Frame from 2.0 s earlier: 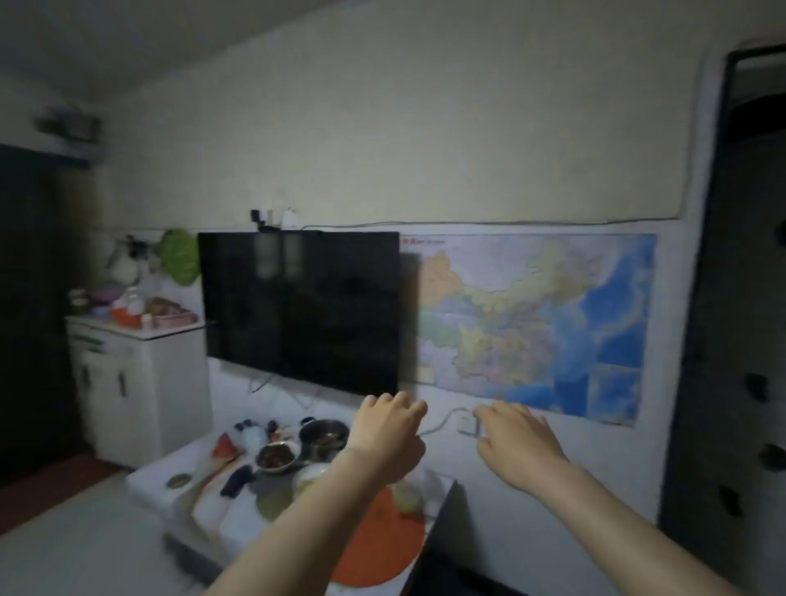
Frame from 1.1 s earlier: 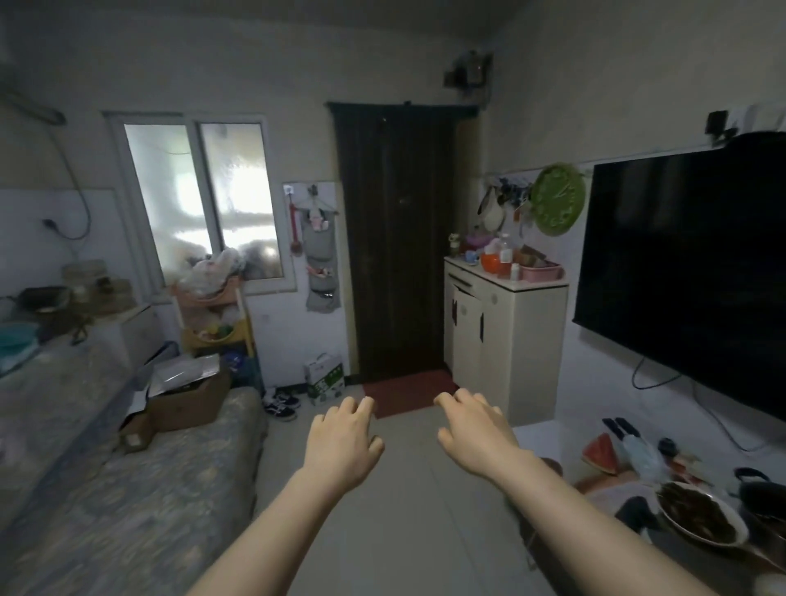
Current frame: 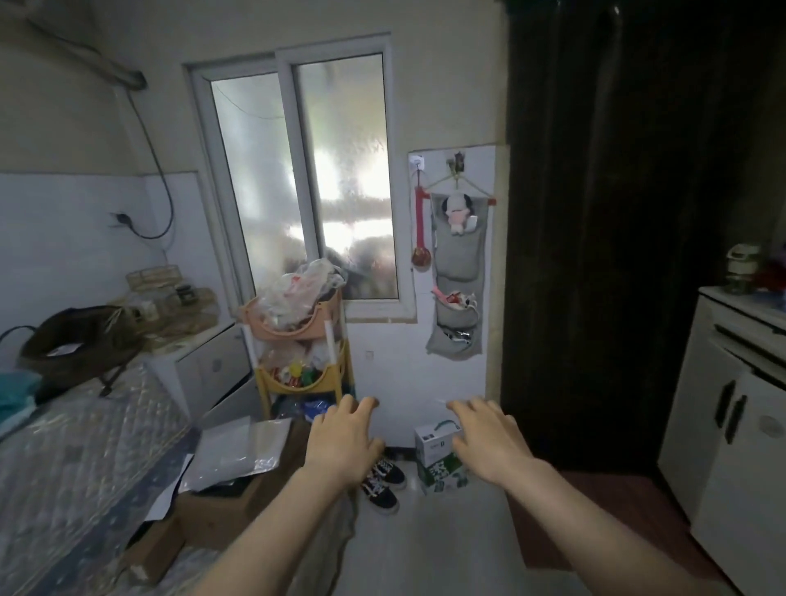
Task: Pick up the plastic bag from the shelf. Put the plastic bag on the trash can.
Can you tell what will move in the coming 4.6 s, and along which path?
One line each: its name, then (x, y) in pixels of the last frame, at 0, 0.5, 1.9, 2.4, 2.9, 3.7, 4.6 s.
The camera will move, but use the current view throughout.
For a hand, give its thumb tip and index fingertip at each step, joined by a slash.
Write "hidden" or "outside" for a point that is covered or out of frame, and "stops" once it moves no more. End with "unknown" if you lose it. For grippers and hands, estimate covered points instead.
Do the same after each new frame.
clear plastic bag with red print: (301, 292) (301, 292) (331, 244) (410, 255) (557, 394) hidden hidden
left hand: (382, 431)/(374, 394) (339, 323)/(331, 306) (338, 225)/(338, 233) (409, 243)/(415, 247) (570, 305)/(637, 320) unknown
right hand: (454, 427)/(446, 396) (373, 306)/(369, 295) (329, 237)/(334, 228) (425, 247)/(423, 243) (620, 438)/(613, 426) unknown

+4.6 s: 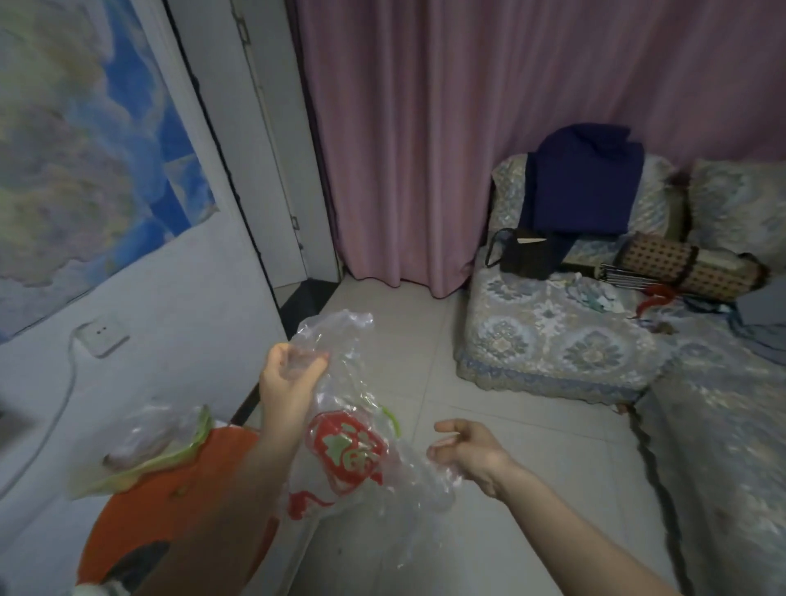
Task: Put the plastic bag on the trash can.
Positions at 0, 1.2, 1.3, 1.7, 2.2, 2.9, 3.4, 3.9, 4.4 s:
clear plastic bag with red print: (356, 445) (356, 403) (355, 414) (354, 424) (358, 423) (359, 430) (355, 421) (361, 438) (363, 439)
left hand: (326, 348)/(311, 354) (339, 417)/(331, 421) (339, 431)/(320, 430) (331, 453)/(309, 442) (346, 431)/(343, 415) (331, 422)/(324, 425) (340, 431)/(329, 420) (376, 472)/(353, 456) (369, 453)/(370, 468)
right hand: (434, 466)/(438, 439) (377, 388)/(371, 386) (374, 397)/(368, 393) (373, 417)/(364, 400) (376, 395)/(376, 392) (378, 400)/(375, 401) (375, 389)/(373, 385) (399, 441)/(383, 433) (401, 437)/(397, 435)

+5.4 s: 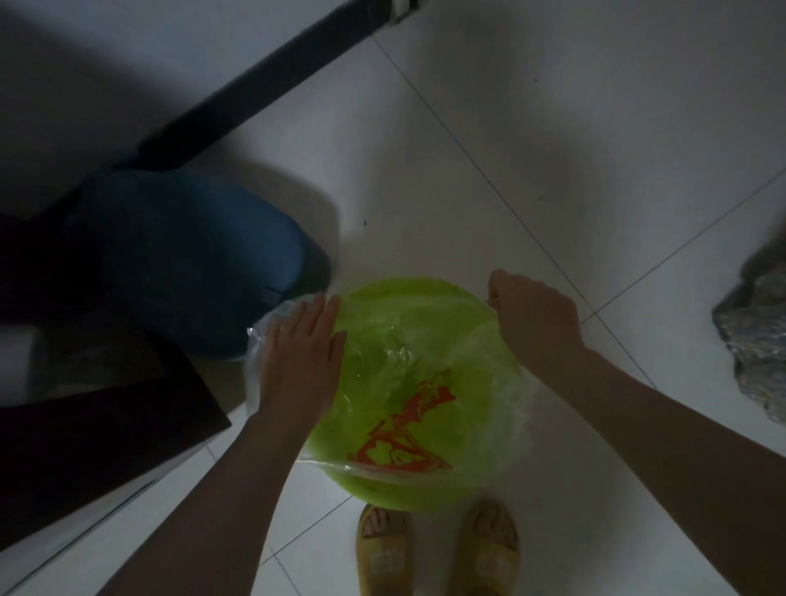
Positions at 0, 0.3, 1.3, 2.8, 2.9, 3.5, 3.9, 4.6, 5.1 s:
clear plastic bag with red print: (399, 391) (400, 359) (404, 393) (405, 432) (405, 432) (399, 433) (419, 429) (417, 436) (412, 446)
green trash can: (411, 393) (411, 393) (411, 393) (411, 393) (411, 393) (408, 424) (414, 425) (413, 430) (410, 444)
left hand: (341, 326)/(333, 289) (317, 337)/(326, 306) (338, 465)/(331, 464) (287, 434)/(273, 412) (300, 421)/(290, 405) (305, 419)/(310, 406) (438, 329)/(422, 285) (468, 337)/(455, 317) (401, 332)/(386, 328)
right hand: (497, 289)/(498, 290) (501, 273)/(505, 277) (466, 450)/(455, 465) (537, 462)/(539, 434) (422, 428)/(417, 408) (324, 336)/(329, 331) (488, 353)/(500, 321) (518, 427)/(518, 425) (492, 470)/(505, 454)

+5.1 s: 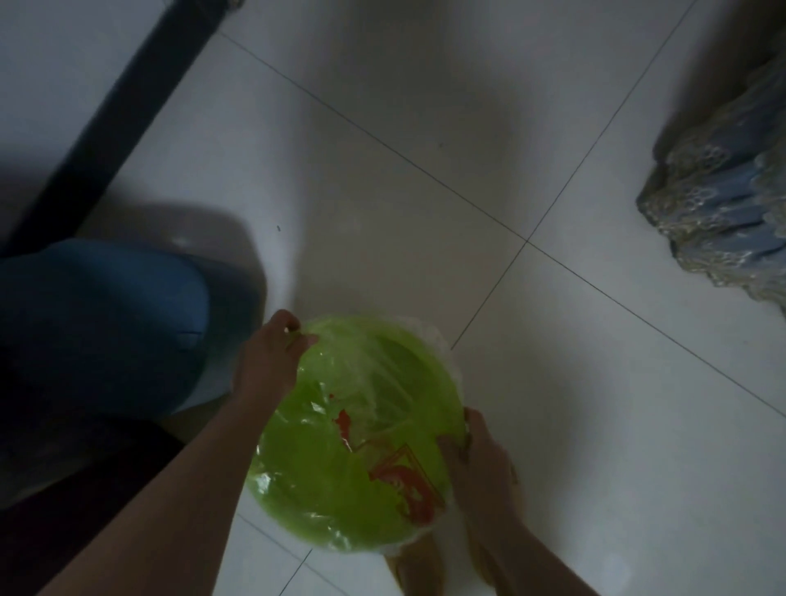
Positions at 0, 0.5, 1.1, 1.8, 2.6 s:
clear plastic bag with red print: (359, 436) (384, 408) (388, 419) (393, 423) (382, 402)
green trash can: (359, 434) (385, 411) (388, 420) (392, 429) (383, 406)
left hand: (315, 333)/(300, 334) (319, 355)/(292, 314) (335, 353)/(326, 316) (350, 377)/(316, 325) (299, 368)/(295, 310)
right hand: (438, 433)/(451, 413) (454, 351)/(473, 323) (462, 367)/(461, 334) (382, 422)/(367, 392) (462, 386)/(431, 316)

